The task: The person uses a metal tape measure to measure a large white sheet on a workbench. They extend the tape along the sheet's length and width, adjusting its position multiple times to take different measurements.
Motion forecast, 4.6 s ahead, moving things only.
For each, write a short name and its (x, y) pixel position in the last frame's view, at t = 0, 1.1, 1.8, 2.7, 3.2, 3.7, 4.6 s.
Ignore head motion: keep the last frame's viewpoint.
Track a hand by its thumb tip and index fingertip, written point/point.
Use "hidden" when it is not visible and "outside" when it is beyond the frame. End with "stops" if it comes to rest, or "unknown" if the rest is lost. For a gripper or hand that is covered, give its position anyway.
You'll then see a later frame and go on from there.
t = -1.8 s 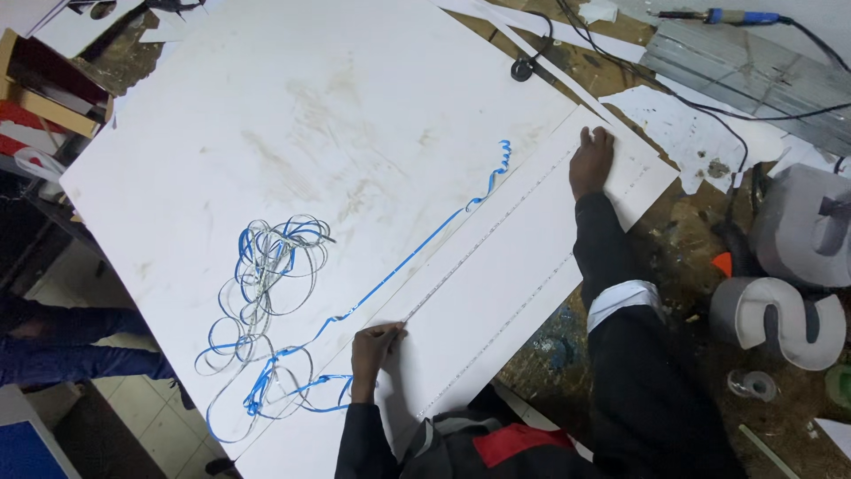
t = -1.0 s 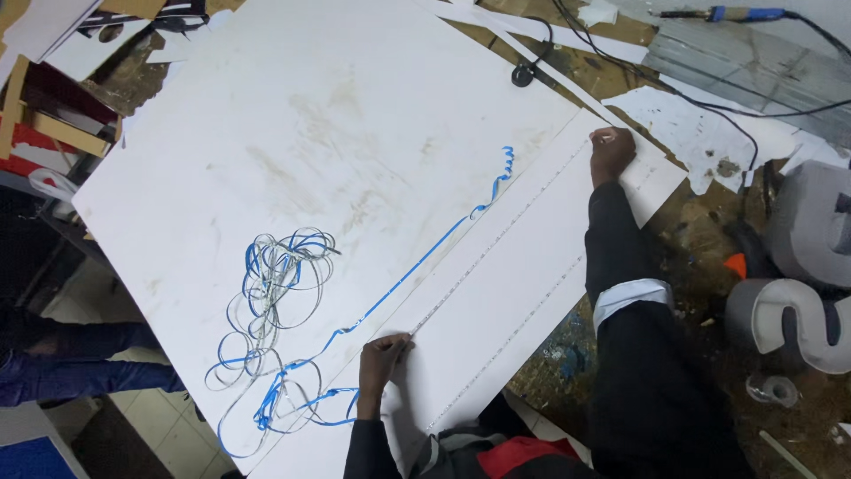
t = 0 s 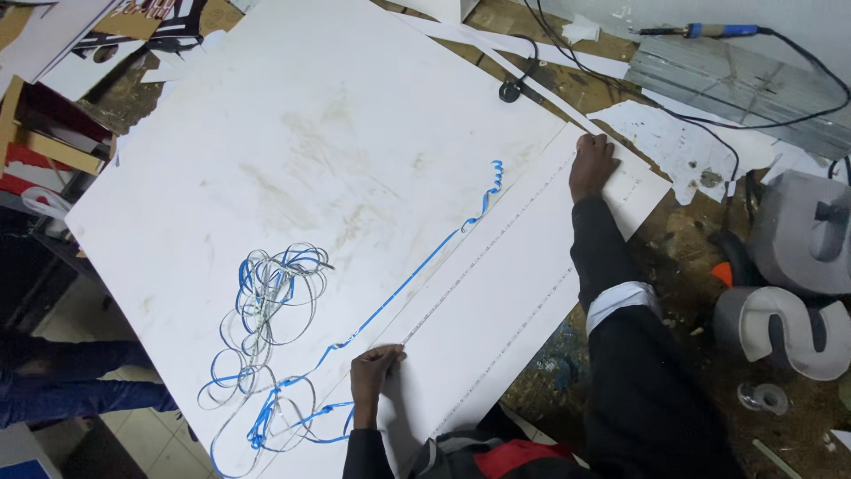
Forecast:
white LED strip with blue backing: (461, 279) (448, 296) (406, 346) (388, 372) (374, 386) (356, 400) (294, 467)
left hand: (400, 350)/(403, 351) (401, 356)/(401, 362) (371, 390)/(375, 393) (354, 424)/(355, 431) (333, 438)/(335, 445) (311, 449)/(309, 461) outside
right hand: (586, 140)/(578, 141) (513, 202)/(538, 181) (458, 264)/(482, 236) (440, 288)/(464, 261) (440, 287)/(465, 261) (436, 289)/(465, 263) (331, 393)/(369, 358)

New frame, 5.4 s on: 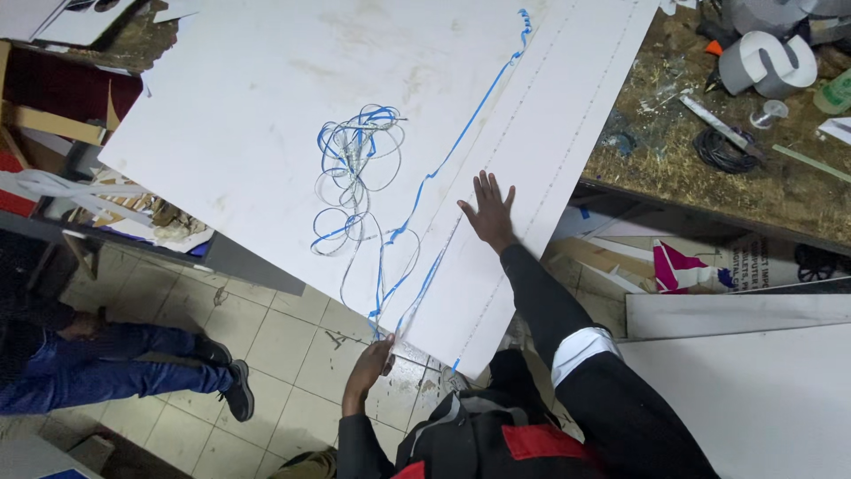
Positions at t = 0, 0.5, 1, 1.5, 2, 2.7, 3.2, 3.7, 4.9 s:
white LED strip with blue backing: (428, 282) (439, 265) (462, 260) (477, 235) (488, 208) (479, 232) (470, 257) (464, 255) (468, 267)
left hand: (396, 337)/(384, 365) (406, 309)/(415, 338) (456, 309)/(453, 333) (467, 253)/(459, 256) (485, 224)/(483, 230) (475, 262)/(474, 263) (457, 317)/(461, 319) (444, 312)/(452, 308) (458, 315)/(461, 317)
right hand: (449, 198)/(469, 166) (463, 181)/(477, 158) (485, 161)/(494, 137) (491, 157)/(495, 137) (481, 161)/(495, 137) (485, 154)/(495, 135) (495, 153)/(495, 132) (476, 212)/(495, 196) (452, 305)/(448, 312)

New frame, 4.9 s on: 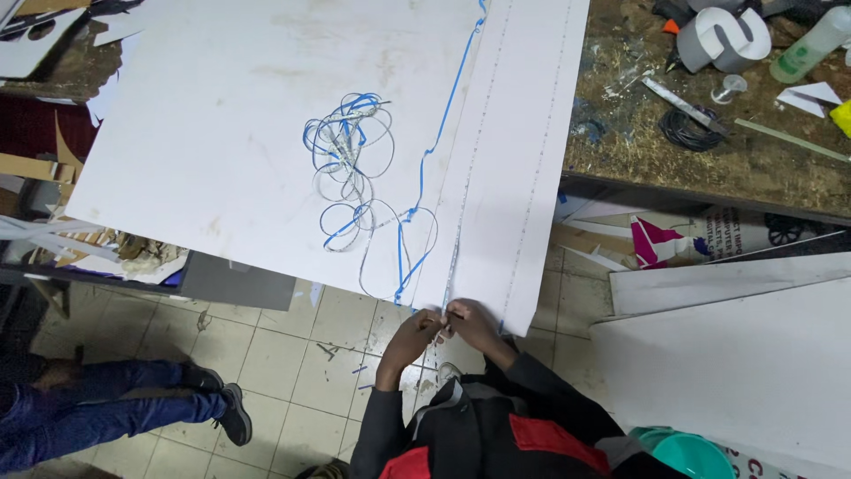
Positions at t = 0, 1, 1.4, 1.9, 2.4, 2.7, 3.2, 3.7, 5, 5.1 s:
white LED strip with blue backing: (451, 273) (445, 272) (442, 276) (440, 282) (443, 283) (446, 283) (448, 282) (442, 289) (444, 300) (445, 300)
left hand: (445, 324)/(448, 324) (437, 317)/(449, 330) (429, 318)/(437, 337) (426, 327)/(434, 345) (432, 331)/(438, 348) (438, 335)/(442, 351) (440, 333)/(443, 353) (430, 342)/(434, 361) (438, 345)/(440, 365) (438, 345)/(441, 366)
right hand: (438, 314)/(435, 321) (457, 155)/(459, 140) (457, 170)/(459, 145) (455, 207)/(453, 182) (454, 230)/(448, 206) (461, 206)/(461, 181) (456, 151)/(459, 131) (459, 138)/(463, 120) (441, 208)/(454, 179) (439, 224)/(451, 193)

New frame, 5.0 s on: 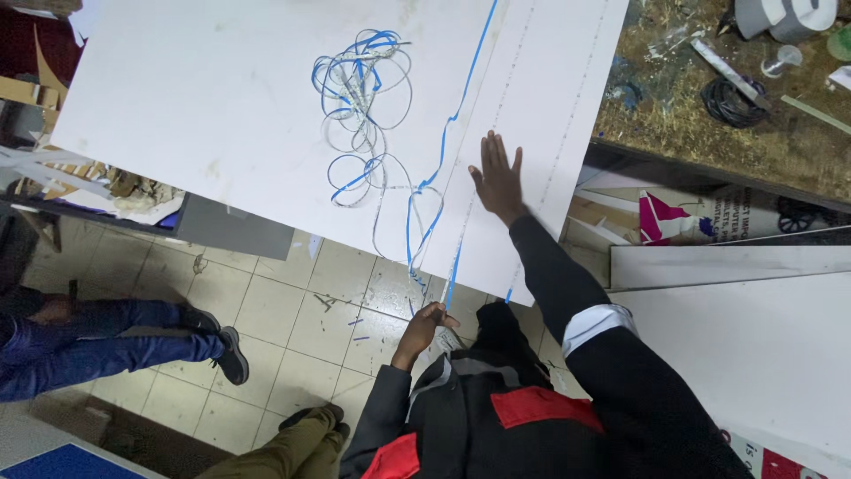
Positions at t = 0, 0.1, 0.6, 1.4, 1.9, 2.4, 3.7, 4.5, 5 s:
white LED strip with blue backing: (456, 261) (457, 261) (454, 270) (444, 270) (425, 256) (426, 234) (360, 178) (366, 160) (381, 195)
left hand: (445, 306)/(447, 325) (446, 306)/(448, 326) (443, 306)/(446, 328) (405, 331)/(394, 339) (376, 271)/(363, 278) (402, 220)/(385, 232) outside (272, 56)/(263, 41) (420, 248)/(439, 233)
right hand: (462, 163)/(477, 132) (458, 180)/(473, 148) (444, 257)/(456, 225) (442, 282)/(451, 250) (446, 290)/(453, 253) (455, 284)/(456, 255) (449, 267)/(453, 248) (452, 260)/(462, 249) (462, 236)/(456, 251)

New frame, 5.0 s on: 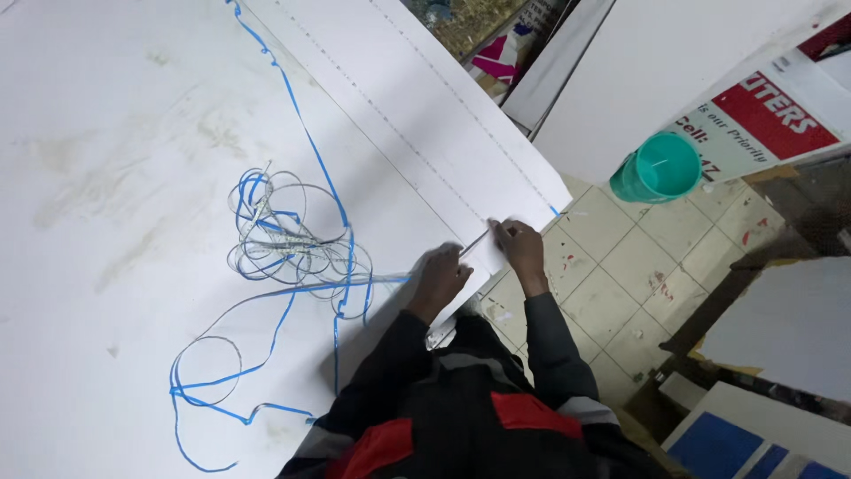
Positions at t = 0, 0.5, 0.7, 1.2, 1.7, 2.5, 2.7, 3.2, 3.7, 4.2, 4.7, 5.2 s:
white LED strip with blue backing: (406, 277) (447, 288) (450, 292) (481, 277) (473, 280) (479, 301) (483, 303) (512, 291) (512, 291) (520, 282) stops
left hand: (482, 268)/(471, 244) (502, 280)/(496, 276) (495, 273)/(492, 290) (486, 278)/(486, 299) (475, 321)/(462, 302) (473, 310)/(479, 312) (478, 318)/(479, 314) (519, 320)/(516, 315) (510, 316)/(505, 316) (517, 254)/(508, 224) (512, 271)/(509, 233) (517, 265)/(508, 229)
right hand: (491, 225)/(496, 238) (492, 237)/(492, 243) (492, 239)/(492, 240) (496, 244)/(499, 246) (503, 249)/(500, 267) (501, 253)/(500, 271) (507, 251)/(507, 278) (486, 248)/(492, 252) (497, 252)/(499, 245) (504, 243)/(506, 242) (508, 251)/(509, 253) (510, 255)/(512, 257)

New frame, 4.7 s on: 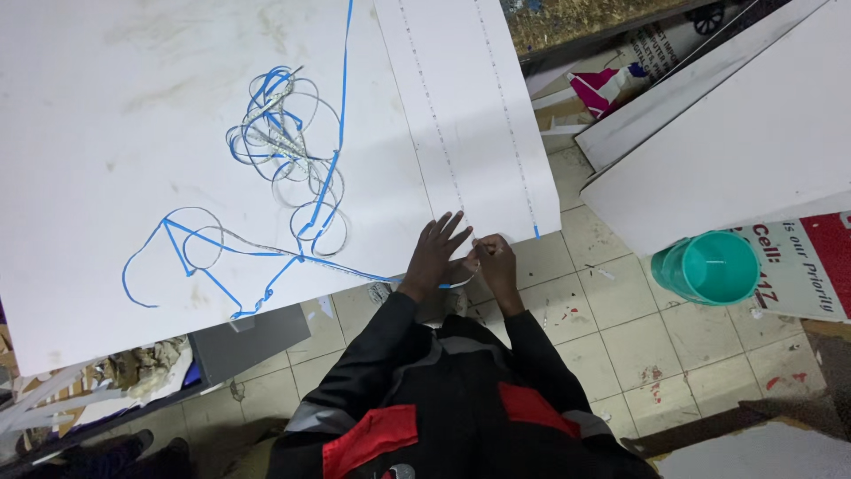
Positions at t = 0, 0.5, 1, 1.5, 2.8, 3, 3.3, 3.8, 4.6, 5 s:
white LED strip with blue backing: (465, 279) (472, 279) (472, 277) (468, 272) (455, 248) (446, 245) (437, 244) stops
left hand: (468, 265)/(480, 226) (475, 261)/(481, 222) (473, 262)/(484, 229) (485, 237)/(472, 263) (456, 262)/(454, 262) (436, 257)/(434, 260) (414, 256)/(404, 263) (409, 253)/(403, 257) stops
right hand: (473, 244)/(475, 248) (473, 248)/(476, 253) (469, 250)/(474, 250) (475, 247)/(475, 243) (468, 237)/(466, 240) (467, 239)/(465, 239) (464, 239)/(463, 237) (459, 235)/(462, 235) stops

